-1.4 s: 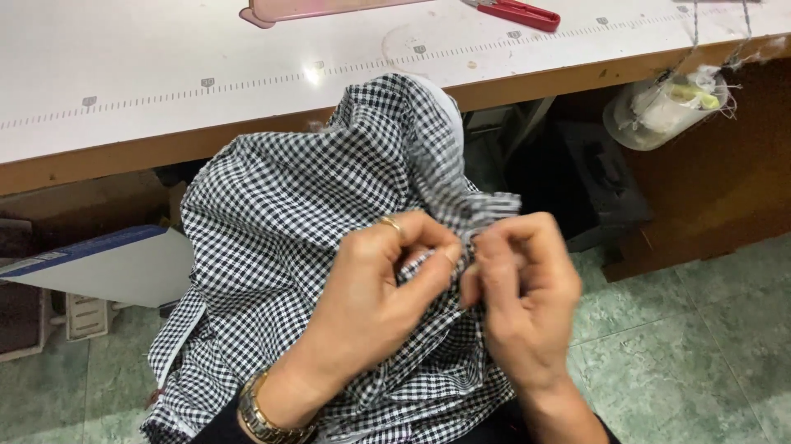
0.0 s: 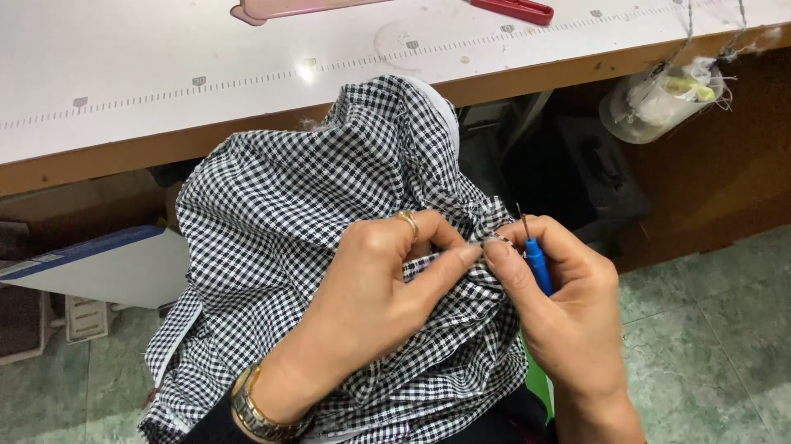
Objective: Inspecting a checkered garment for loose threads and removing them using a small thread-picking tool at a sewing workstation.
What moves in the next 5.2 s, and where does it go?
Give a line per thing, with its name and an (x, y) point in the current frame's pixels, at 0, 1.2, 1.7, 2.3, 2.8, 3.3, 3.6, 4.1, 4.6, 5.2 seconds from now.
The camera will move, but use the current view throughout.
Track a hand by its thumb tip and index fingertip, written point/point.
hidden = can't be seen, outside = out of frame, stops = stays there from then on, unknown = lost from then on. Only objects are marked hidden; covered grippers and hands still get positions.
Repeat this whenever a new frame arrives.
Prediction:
blue-handled seam ripper: (535, 259) (515, 328) (514, 329) (514, 329) (511, 325) (524, 302) (531, 289) (543, 268) (548, 280) (553, 253)
left hand: (478, 252)/(458, 271) (453, 231)/(454, 260) (452, 245)/(453, 262) (452, 245)/(456, 261) (451, 248)/(456, 261) (457, 249)/(458, 268) (462, 257)/(462, 274) (450, 236)/(447, 251) (448, 248)/(452, 253) (474, 272)/(466, 253)
right hand: (493, 244)/(496, 255) (481, 277)/(480, 247) (481, 275)/(481, 248) (480, 275)/(479, 248) (480, 274)/(481, 251) (489, 269)/(485, 252) (484, 256)/(488, 259) (491, 251)/(507, 236) (500, 270)/(519, 272) (519, 240)/(512, 268)

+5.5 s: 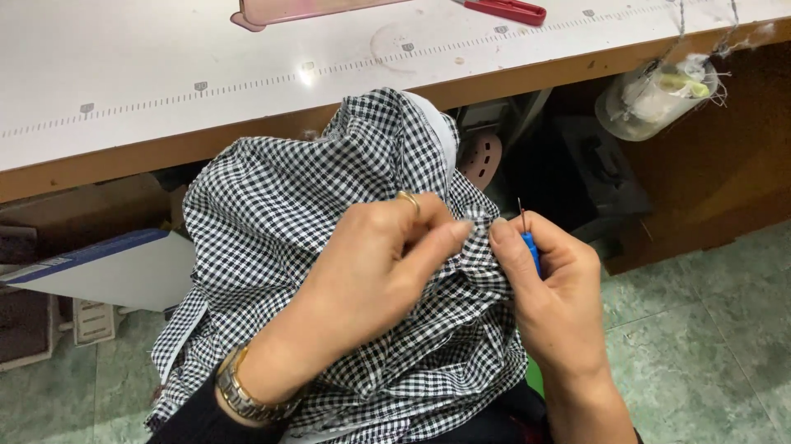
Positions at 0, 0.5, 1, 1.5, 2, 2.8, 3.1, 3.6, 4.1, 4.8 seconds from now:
black-and-white checkered garment: (324, 226) (293, 228) (329, 229) (327, 227) (327, 226) (326, 227) (326, 226) (331, 228) (323, 224) (324, 224)
blue-handled seam ripper: (529, 245) (529, 243) (519, 285) (509, 334) (508, 327) (505, 330) (511, 315) (521, 292) (530, 270) (522, 285)
left hand: (469, 227)/(437, 268) (387, 221)/(396, 154) (465, 251)/(443, 275) (450, 224)/(429, 269) (446, 229)/(428, 271) (445, 256)/(449, 272) (445, 257)/(449, 273) (452, 266)/(446, 282) (440, 252)/(441, 266) (445, 254)/(441, 261)
right hand: (497, 226)/(495, 265) (497, 223)/(505, 269) (541, 218)/(509, 217) (474, 282)/(464, 242) (471, 280)/(466, 244) (473, 278)/(470, 249) (475, 277)/(471, 252) (469, 244)/(471, 266) (467, 268)/(488, 249) (470, 273)/(495, 269)

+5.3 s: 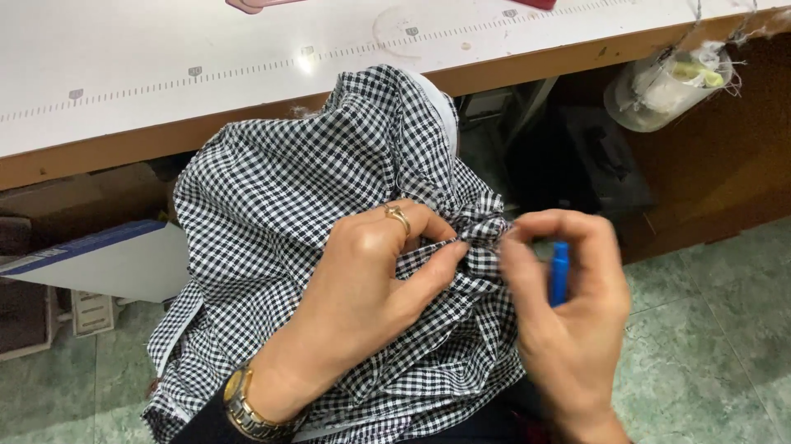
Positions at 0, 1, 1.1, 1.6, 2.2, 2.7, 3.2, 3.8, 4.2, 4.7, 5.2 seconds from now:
black-and-white checkered garment: (321, 213) (324, 213) (324, 213) (325, 213) (325, 212) (381, 179) (341, 191) (332, 199) (329, 202) (322, 204) (318, 202)
blue-handled seam ripper: (560, 265) (508, 320) (507, 319) (509, 321) (508, 297) (507, 277) (546, 277) (576, 265) (541, 269) (521, 291) (499, 316)
left hand: (463, 249)/(449, 252) (449, 241)/(455, 247) (449, 242)/(455, 248) (451, 243)/(452, 251) (455, 246)/(457, 247) (450, 255)/(456, 245) (454, 243)/(453, 246) (456, 233)/(453, 243) (466, 241)/(458, 243) (454, 224)/(445, 242) (439, 218)/(448, 239)
right hand: (515, 246)/(524, 236) (474, 270)/(476, 231) (474, 270)/(476, 232) (476, 270)/(474, 233) (484, 266)/(476, 235) (484, 238)/(474, 237) (477, 261)/(503, 254) (531, 236)/(530, 250) (488, 252)/(495, 262) (486, 278)/(464, 235) (470, 265)/(467, 222)

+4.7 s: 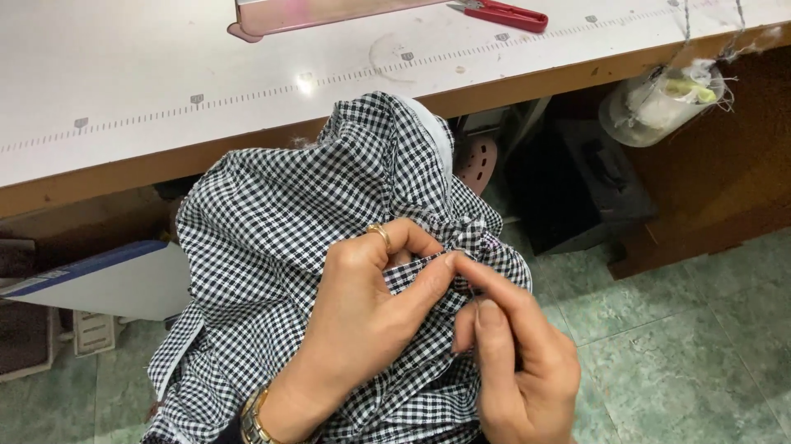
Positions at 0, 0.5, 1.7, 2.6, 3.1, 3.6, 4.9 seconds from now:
blue-handled seam ripper: (522, 319) (501, 346) (499, 343) (497, 340) (499, 341) hidden (506, 340)
left hand: (454, 253)/(445, 270) (438, 248)/(447, 268) (437, 250)/(447, 269) (439, 253)/(445, 272) stops
right hand: (487, 308)/(463, 263) (471, 293)/(466, 249) (468, 292)/(465, 249) (469, 289)/(467, 249) (471, 288)/(467, 251) (484, 285)/(468, 249) (472, 288)/(476, 253)

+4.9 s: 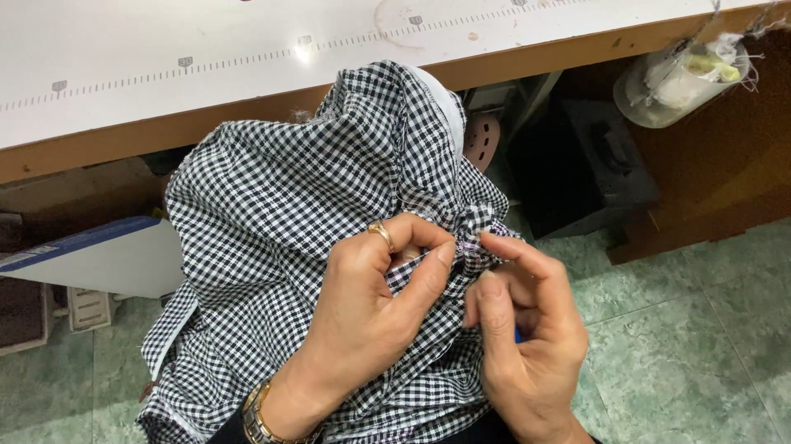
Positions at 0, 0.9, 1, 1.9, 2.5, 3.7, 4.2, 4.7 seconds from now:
blue-handled seam ripper: (518, 334) (511, 341) (510, 342) (509, 331) (509, 329) hidden hidden (529, 278)
left hand: (448, 247)/(452, 263) (464, 251)/(453, 251) (462, 250)/(454, 252) (448, 244)/(453, 260) (453, 252)/(456, 253) (457, 255)/(460, 253) (451, 251)/(453, 257) (448, 253)/(450, 260)
right hand: (484, 279)/(488, 242) (498, 292)/(490, 257) (483, 291)/(480, 251) (480, 278)/(480, 246) (481, 273)/(479, 248) (477, 262)/(471, 236) (493, 244)/(483, 240) (491, 254)/(502, 260)

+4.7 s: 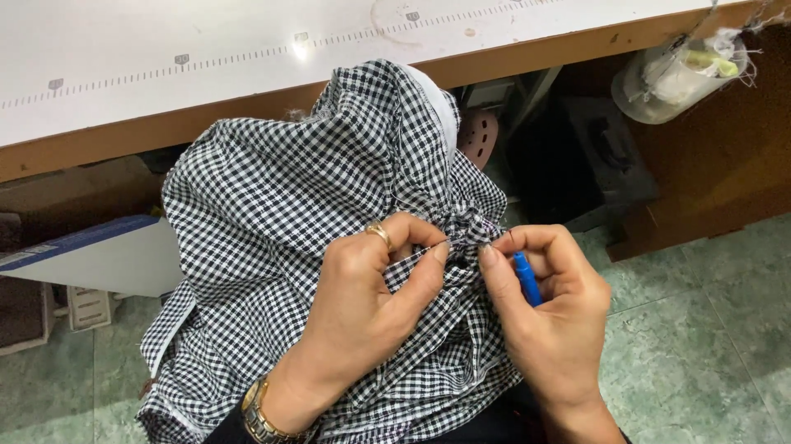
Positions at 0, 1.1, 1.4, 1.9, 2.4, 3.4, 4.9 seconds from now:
black-and-white checkered garment: (319, 215) (323, 218) (327, 220) (325, 215) (344, 229) (356, 200) (341, 254)
blue-handled seam ripper: (524, 274) (544, 322) (543, 306) (576, 292) (601, 311) (645, 238) (616, 308)
left hand: (443, 249)/(446, 257) (459, 253)/(461, 242) (463, 256)/(466, 242) (468, 271)/(454, 237) (444, 283)/(463, 266) (450, 254)/(471, 269) (457, 314)/(495, 302)
right hand: (487, 250)/(497, 256) (494, 296)/(510, 325) (486, 294)/(506, 279) (539, 283)/(547, 297) (555, 289)/(509, 301) (598, 222)/(595, 223) (550, 285)/(543, 305)

